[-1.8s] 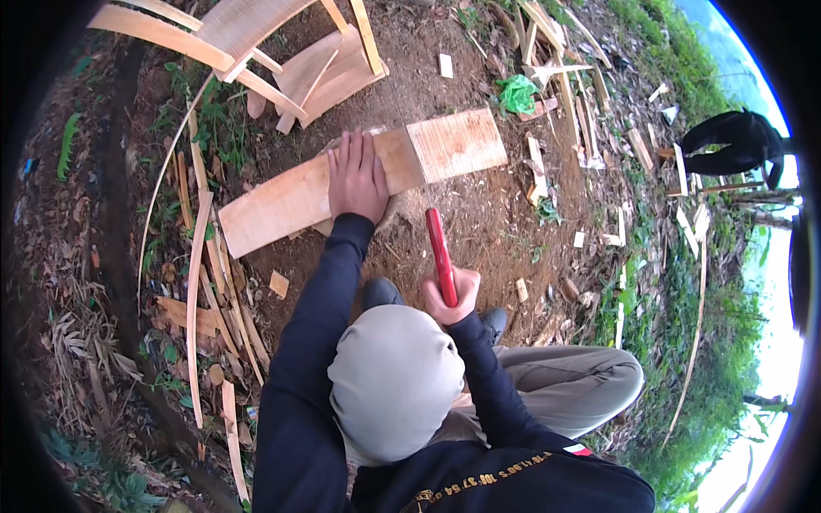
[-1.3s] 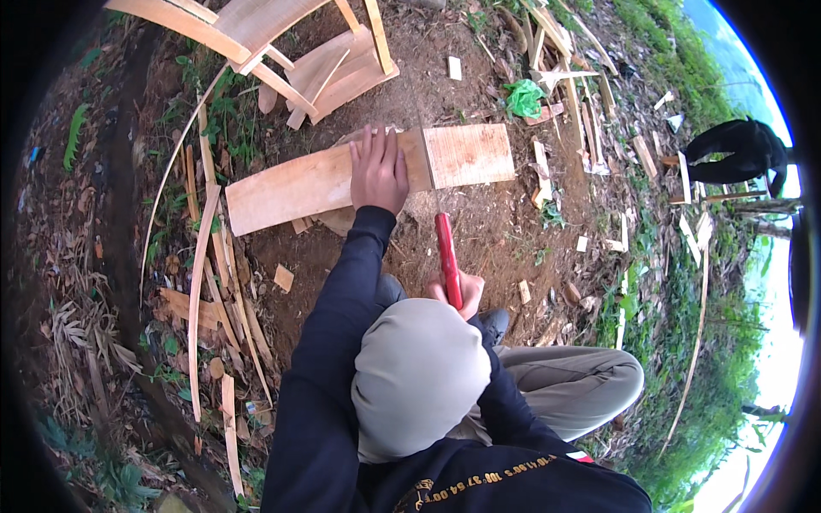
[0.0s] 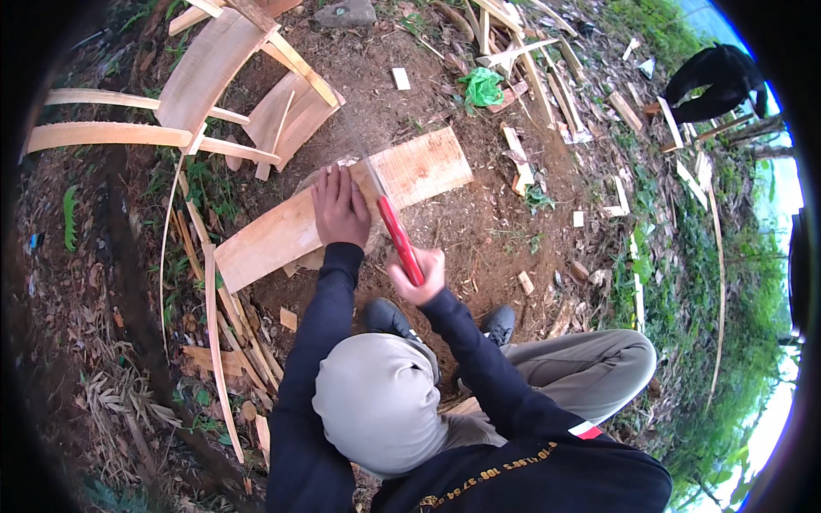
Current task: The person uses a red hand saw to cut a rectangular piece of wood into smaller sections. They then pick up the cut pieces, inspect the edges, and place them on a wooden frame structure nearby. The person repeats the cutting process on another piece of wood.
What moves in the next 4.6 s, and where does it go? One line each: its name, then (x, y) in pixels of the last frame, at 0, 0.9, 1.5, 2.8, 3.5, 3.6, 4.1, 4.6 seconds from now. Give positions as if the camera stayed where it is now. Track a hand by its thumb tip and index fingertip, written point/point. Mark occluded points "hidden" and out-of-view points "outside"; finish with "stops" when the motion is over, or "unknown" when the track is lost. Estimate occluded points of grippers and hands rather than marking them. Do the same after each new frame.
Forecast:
red-handled hand saw: (384, 203) (401, 252) (379, 236) (396, 216) (400, 242) (403, 263) (395, 228) (376, 204)
long wooden plank: (323, 214) (308, 222) (315, 218) (313, 217) (314, 219) (313, 221) (312, 221) (304, 205)
left hand: (353, 186)/(345, 166) (343, 185)/(334, 168) (346, 187)/(338, 170) (356, 176)/(348, 161) (352, 177)/(341, 163) (348, 180)/(338, 165) (349, 180)/(339, 162) (341, 169)/(332, 152)
right hand: (393, 265)/(403, 273) (406, 315)/(416, 323) (386, 304)/(399, 311) (402, 280)/(414, 291) (409, 303)/(412, 303) (414, 321)/(416, 322) (402, 290)/(409, 297) (393, 270)/(400, 272)

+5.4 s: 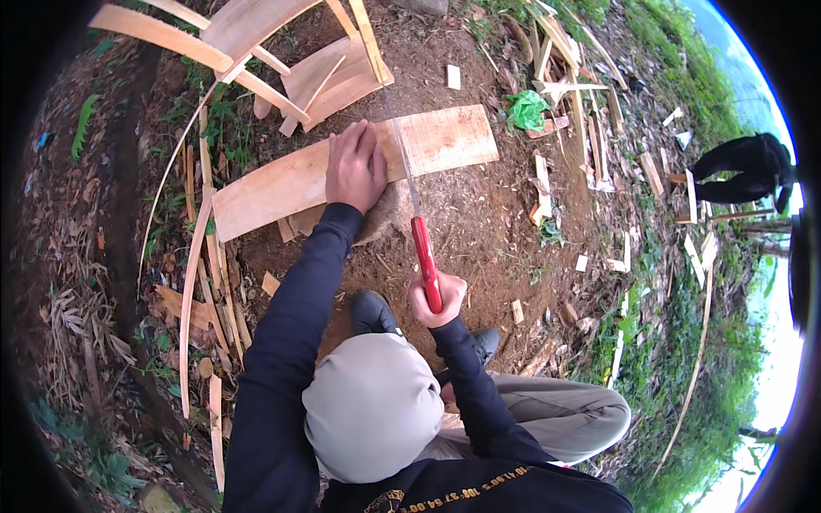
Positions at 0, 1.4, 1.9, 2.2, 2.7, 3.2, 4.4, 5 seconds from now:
red-handled hand saw: (418, 221) (422, 199) (431, 194) (429, 195) (418, 199) (423, 229) (420, 208) (424, 244)
right hand: (414, 286)/(416, 288) (415, 270)/(415, 274) (423, 260)/(424, 266) (423, 264)/(424, 270) (415, 270)/(417, 274) (418, 284)/(421, 294) (415, 277)/(419, 286) (414, 299)/(422, 309)

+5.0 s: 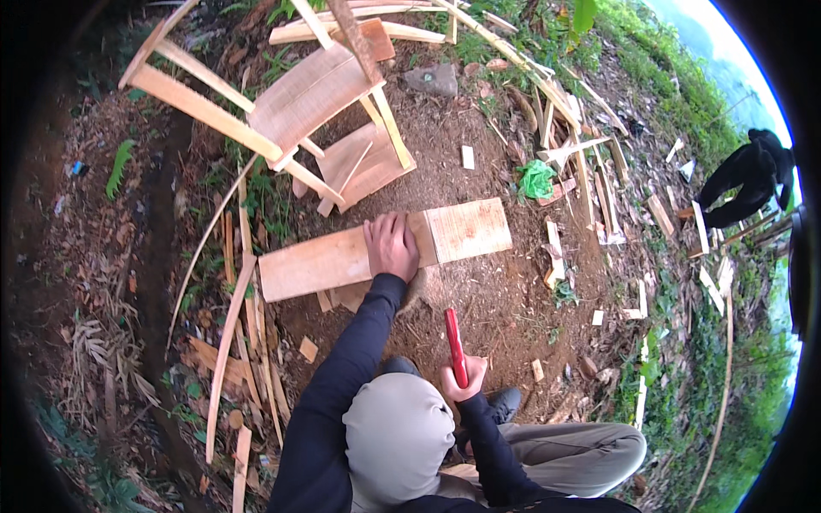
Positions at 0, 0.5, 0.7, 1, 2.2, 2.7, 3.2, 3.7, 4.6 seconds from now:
red-handled hand saw: (449, 310) (438, 298) (440, 299) (437, 293) (444, 268) (469, 275) (455, 281) (439, 274) (441, 311)
right hand: (442, 358)/(449, 367) (441, 359)/(447, 361) (443, 360)/(448, 363) (442, 358)/(447, 360) (442, 329)/(447, 338) (453, 329)/(456, 337) (449, 338)/(452, 344) (436, 335)/(440, 340) (436, 361)/(439, 364)

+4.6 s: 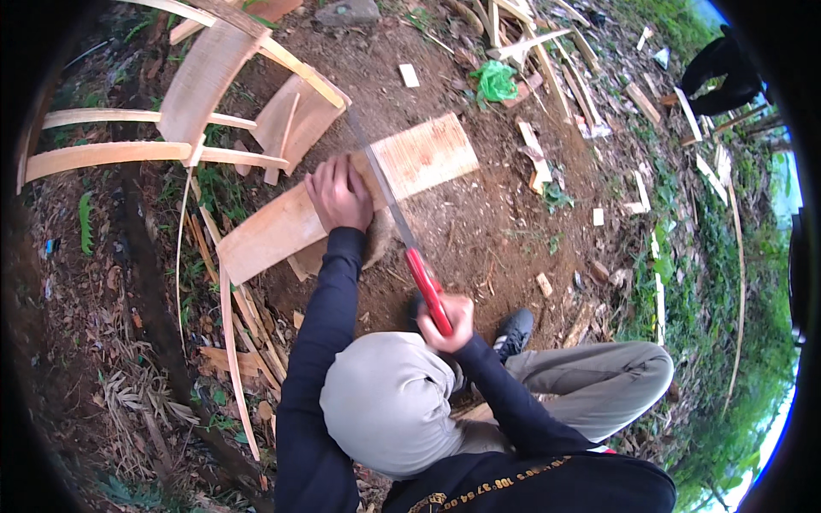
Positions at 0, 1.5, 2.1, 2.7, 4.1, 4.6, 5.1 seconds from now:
red-handled hand saw: (412, 251) (409, 251) (414, 257) (407, 239) (422, 217) (415, 235) (399, 189)
long wooden plank: (321, 208) (316, 209) (310, 212) (308, 212) (298, 218) (297, 224) (300, 218)
right hand: (419, 308)/(424, 311) (427, 312)/(432, 315) (417, 311)/(427, 318) (420, 294)/(427, 303) (432, 284)/(442, 292) (427, 292)/(437, 302) (420, 267)/(433, 278)

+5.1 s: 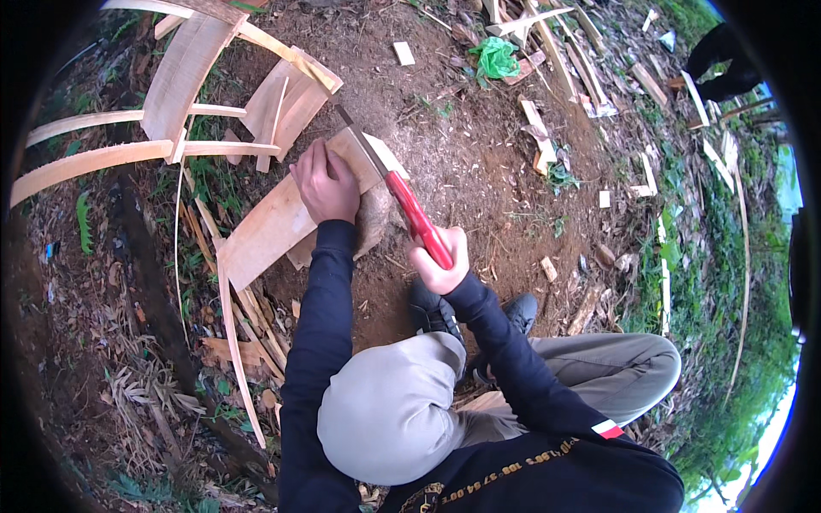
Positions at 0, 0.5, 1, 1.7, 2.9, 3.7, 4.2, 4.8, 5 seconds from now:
red-handled hand saw: (393, 178) (425, 237) (407, 192) (523, 223) (667, 157) (698, 212) (699, 208) (698, 215) (689, 208)
long wooden plank: (293, 210) (290, 220) (290, 213) (292, 211) (317, 239) (317, 239) (301, 202) (307, 207) (327, 207)
short rectangular wood piece: (389, 156) (389, 156) (389, 156) (389, 156) (530, 152) (587, 132) (596, 142) (601, 149) (590, 151)
left hand: (334, 155)/(324, 141) (334, 155)/(325, 144) (331, 153)/(324, 141) (330, 154)/(324, 139) (455, 177)/(457, 173) (361, 76)/(341, 75) (345, 196)/(307, 145) (350, 135)/(283, 85) (360, 159)/(298, 119)
right hand: (416, 260)/(431, 272) (437, 293)/(449, 302) (428, 271)/(443, 282) (530, 289)/(537, 299) (614, 217)/(651, 249) (648, 224)/(673, 251) stops

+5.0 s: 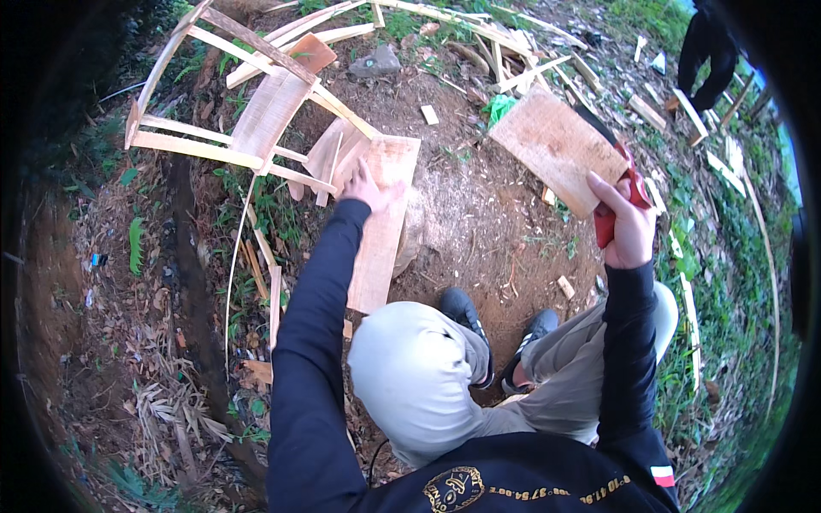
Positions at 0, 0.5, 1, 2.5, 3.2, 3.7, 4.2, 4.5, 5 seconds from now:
red-handled hand saw: (620, 154) (629, 159) (635, 160) (631, 176) (556, 162) (591, 174) (550, 192) (573, 176) (496, 141)
long wooden plank: (380, 221) (389, 230) (344, 191) (392, 211) (384, 216) stops
short rectangular wood piece: (558, 151) (571, 153) (580, 155) (582, 154) (506, 209) (412, 235) (361, 379) (363, 349) (342, 312)
left hand: (405, 188)/(359, 158) (371, 284)/(363, 281) (371, 289)/(363, 275) (380, 206)/(339, 191) (466, 202)/(467, 190) (370, 259)/(375, 248) (348, 376)/(354, 373) (331, 370)/(336, 364) (321, 351)/(318, 341)
right hand: (594, 176)/(627, 194) (602, 181)/(632, 197) (607, 181)/(634, 196) (608, 184)/(627, 185) (544, 212)/(575, 215) (581, 202)/(592, 202) (577, 186)/(571, 178) (572, 177)/(572, 175) (503, 157)/(506, 153)

